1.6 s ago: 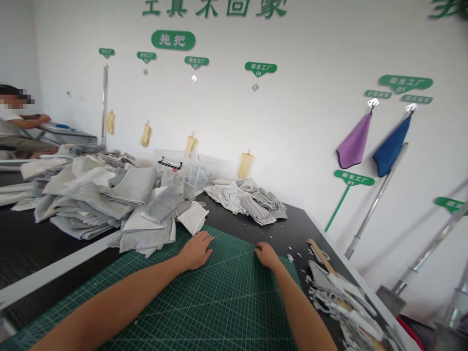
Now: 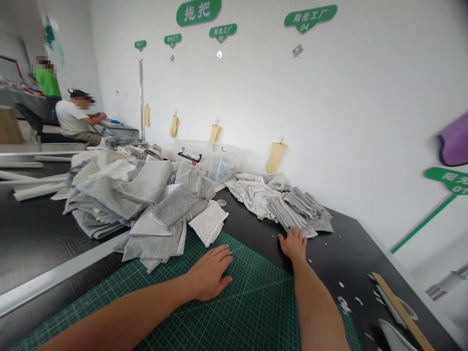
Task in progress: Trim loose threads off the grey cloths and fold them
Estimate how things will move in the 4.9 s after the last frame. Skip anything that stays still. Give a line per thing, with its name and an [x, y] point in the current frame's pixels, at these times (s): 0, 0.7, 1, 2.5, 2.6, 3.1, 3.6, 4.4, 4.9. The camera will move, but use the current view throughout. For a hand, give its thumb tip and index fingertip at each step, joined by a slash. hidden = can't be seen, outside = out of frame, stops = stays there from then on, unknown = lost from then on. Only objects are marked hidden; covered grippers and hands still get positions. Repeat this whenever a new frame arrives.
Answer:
grey cloth with rolled edges: [287, 213] [287, 213] [286, 213] [287, 216] [288, 221] [284, 278] outside outside outside
left hand: [229, 280]/[235, 260] [229, 278]/[233, 265] [229, 278]/[234, 265] [228, 279]/[233, 265] [228, 280]/[233, 265] [236, 287]/[239, 259] outside/[268, 345] [226, 272]/[225, 278] [241, 309]/[235, 325]
right hand: [281, 235]/[289, 231] [294, 234]/[292, 228] [289, 230]/[290, 229] [293, 231]/[293, 230] [295, 231]/[294, 231] [309, 266]/[304, 267] outside unknown

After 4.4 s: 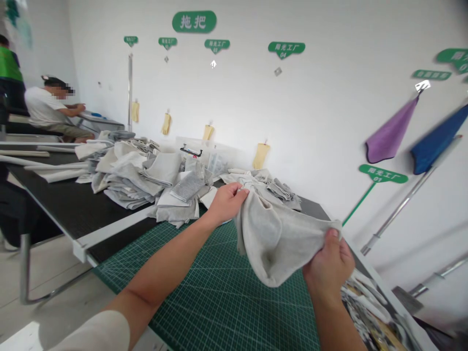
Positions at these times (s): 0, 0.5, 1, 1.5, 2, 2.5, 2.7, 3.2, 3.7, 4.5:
grey cloth with rolled edges: [276, 235] [284, 247] [268, 251] [272, 264] [277, 250] [281, 246] [288, 240] [275, 243] [272, 274] [243, 334]
left hand: [247, 189]/[245, 196] [254, 199]/[250, 210] [238, 182]/[242, 188] [260, 192]/[255, 202] [259, 164]/[256, 175] [260, 158]/[255, 167] [259, 154]/[254, 164] [270, 156]/[263, 166] [260, 239]/[251, 236] [246, 277]/[227, 271]
right hand: [332, 230]/[323, 227] [346, 230]/[339, 234] [326, 229]/[318, 235] [324, 228]/[319, 227] [343, 209]/[353, 234] [367, 204]/[376, 235] [380, 214]/[390, 249] [336, 183]/[343, 204] [304, 291]/[307, 301] [282, 298]/[291, 331]

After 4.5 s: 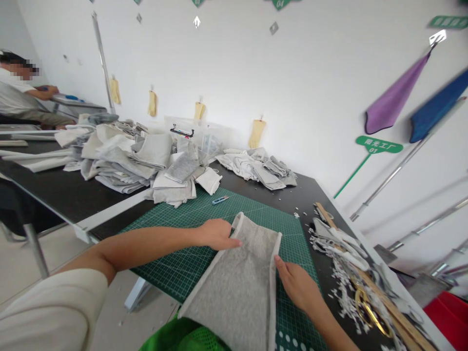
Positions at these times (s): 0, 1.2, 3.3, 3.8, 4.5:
grey cloth with rolled edges: [241, 288] [267, 256] [272, 217] [268, 226] [275, 225]
left hand: [243, 244]/[226, 241] [239, 219]/[245, 217] [229, 173]/[233, 163] [246, 181]/[239, 166] [233, 168]/[237, 169]
right hand: [276, 258]/[283, 283] [310, 252]/[302, 252] [332, 214]/[328, 206] [328, 211]/[327, 206] [342, 215]/[343, 211]

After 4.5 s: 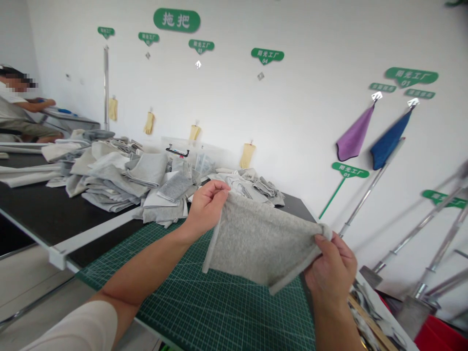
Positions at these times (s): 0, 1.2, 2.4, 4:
grey cloth with rolled edges: [262, 242] [269, 246] [270, 250] [260, 239]
left hand: [227, 191]/[230, 192] [234, 202]/[235, 193] [232, 199]/[226, 202] [242, 210]/[239, 207]
right hand: [315, 233]/[316, 229] [336, 238]/[334, 233] [338, 235]/[338, 236] unknown

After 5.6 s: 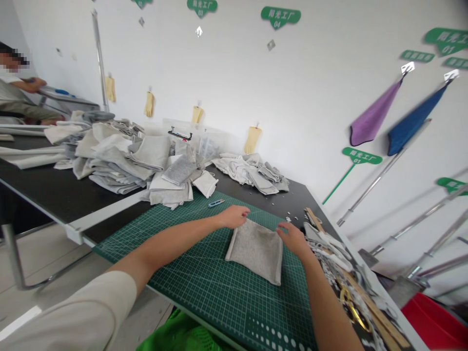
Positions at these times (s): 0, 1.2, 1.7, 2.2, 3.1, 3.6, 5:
left hand: [246, 221]/[251, 212] [247, 230]/[246, 220] [243, 225]/[239, 216] [239, 228]/[240, 213] [243, 231]/[240, 227] [244, 229]/[242, 222] [242, 220]/[239, 218]
right hand: [278, 229]/[276, 226] [272, 237]/[276, 232] stops

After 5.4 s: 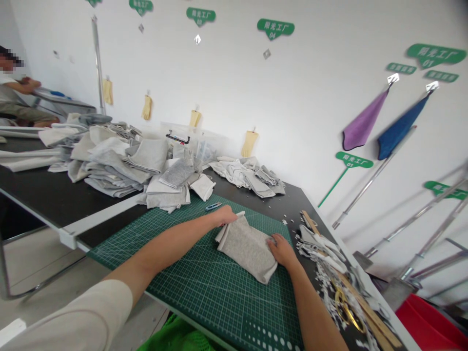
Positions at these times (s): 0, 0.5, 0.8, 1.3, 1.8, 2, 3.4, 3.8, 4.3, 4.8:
grey cloth with rolled edges: [247, 248] [247, 248] [247, 248] [258, 253] [263, 261] [265, 262] [262, 251] [254, 243] [260, 226] [266, 221]
left hand: [237, 220]/[232, 221] [231, 224]/[229, 224] [235, 221]/[231, 221] [261, 230]/[260, 229] [275, 252]/[272, 251] [278, 258]/[276, 256] [268, 225]/[263, 221] [267, 222]/[268, 220] [269, 205]/[270, 205] [271, 205]/[272, 194]
right hand: [269, 240]/[271, 235] [270, 240]/[271, 235] [269, 240]/[271, 235] [276, 233]/[271, 237] [290, 231]/[277, 228] [294, 231]/[278, 228] [279, 229]/[277, 219] [275, 223]/[277, 210] [263, 224]/[263, 219] [265, 227]/[263, 223]

